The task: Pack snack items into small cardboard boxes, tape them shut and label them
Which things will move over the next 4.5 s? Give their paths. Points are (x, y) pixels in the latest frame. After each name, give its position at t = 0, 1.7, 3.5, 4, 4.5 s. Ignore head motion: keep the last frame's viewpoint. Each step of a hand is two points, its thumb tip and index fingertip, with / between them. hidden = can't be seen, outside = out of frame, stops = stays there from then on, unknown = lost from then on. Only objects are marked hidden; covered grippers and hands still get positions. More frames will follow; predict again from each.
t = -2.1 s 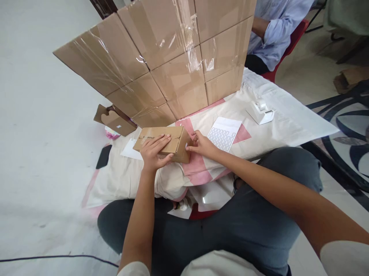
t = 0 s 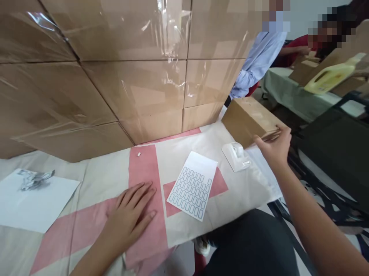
small sealed cardboard box: (252, 122) hidden (233, 104) stops
left hand: (150, 210)/(157, 189) outside unknown
right hand: (252, 134)/(278, 124) outside outside outside outside

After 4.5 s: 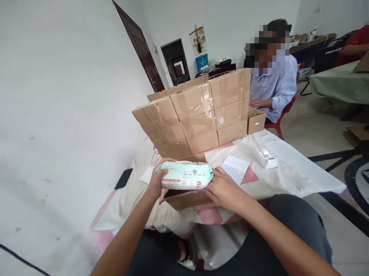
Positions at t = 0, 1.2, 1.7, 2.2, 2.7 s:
small cardboard box with worn flaps: (186, 192) (181, 185) (183, 185) (180, 185) (185, 186)
teal and pink soft packet: (186, 176) (191, 185) (190, 182) (190, 182) hidden
left hand: (164, 168)/(173, 160) (175, 181)/(177, 185) (175, 176)/(177, 184) (171, 173)/(169, 166) unknown
right hand: (204, 185)/(205, 188) (198, 199)/(205, 187) (200, 199)/(203, 186) (196, 188)/(196, 172) (204, 175)/(206, 159)

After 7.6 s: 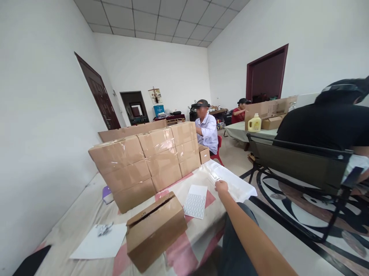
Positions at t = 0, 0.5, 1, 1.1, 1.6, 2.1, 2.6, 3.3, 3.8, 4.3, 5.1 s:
strip of clear tape: hidden (213, 179) (206, 184) (205, 183) (188, 191) (170, 207) (172, 231) (162, 255) (159, 257) stops

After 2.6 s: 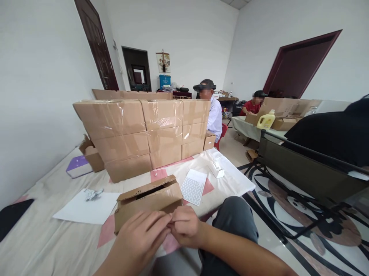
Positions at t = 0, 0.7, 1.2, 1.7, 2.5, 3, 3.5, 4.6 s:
strip of clear tape: (171, 220) (155, 239) (152, 240) (151, 240) (151, 237) (148, 238) (188, 195) (160, 189)
left hand: (166, 224)/(172, 219) (149, 241)/(152, 242) (147, 244)/(147, 250) (146, 243)/(147, 247) (145, 242)/(146, 245) (141, 244)/(143, 247) unknown
right hand: (167, 230)/(177, 238) (154, 248)/(162, 249) (151, 250)/(160, 249) (150, 250)/(160, 247) (152, 242)/(163, 233) (147, 244)/(160, 236) (186, 193)/(192, 205) (169, 202)/(166, 185)

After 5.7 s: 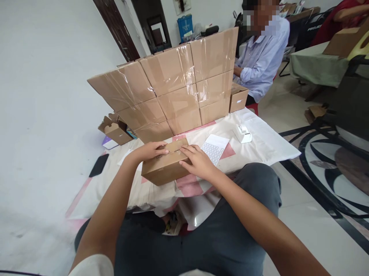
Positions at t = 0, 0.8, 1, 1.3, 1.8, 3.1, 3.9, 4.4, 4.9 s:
small cardboard box with worn flaps: (167, 163) (170, 162) (169, 161) (164, 152) stops
left hand: (169, 151)/(169, 145) (172, 172)/(167, 144) (170, 170)/(167, 144) (174, 168)/(174, 151) (206, 219)/(208, 217) (209, 231)/(211, 233) (209, 232)/(212, 235) (209, 230)/(211, 234) (209, 229)/(211, 233)
right hand: (181, 162)/(178, 149) (183, 160)/(179, 145) (199, 139)/(200, 130) (209, 135)/(210, 132) (203, 153)/(209, 142) (225, 153)/(225, 151) stops

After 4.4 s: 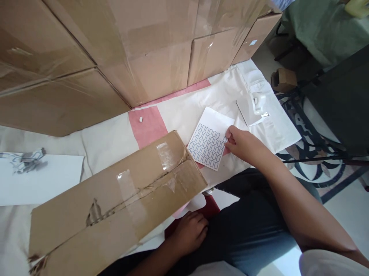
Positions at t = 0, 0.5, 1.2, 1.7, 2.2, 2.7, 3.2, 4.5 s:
sheet of white labels: (210, 138) (210, 138) (210, 136) (216, 136) (216, 134) (213, 137) (217, 134) (217, 134)
small white label sticker: (225, 140) (225, 139) (226, 140) (228, 135) (230, 127) (228, 131) (212, 138) (194, 157)
left hand: (206, 230)/(206, 230) (204, 228)/(205, 228) (203, 226)/(204, 226) (203, 225)/(203, 225) (202, 222)/(203, 222) (202, 220)/(202, 221) (200, 217)/(202, 216) (195, 213)/(199, 213)
right hand: (228, 144)/(227, 140) (228, 143)/(227, 139) (228, 143)/(230, 141) (231, 139)/(231, 137) (233, 132)/(229, 128) (231, 135)/(229, 137) (218, 143)/(214, 140) (198, 162)/(200, 160)

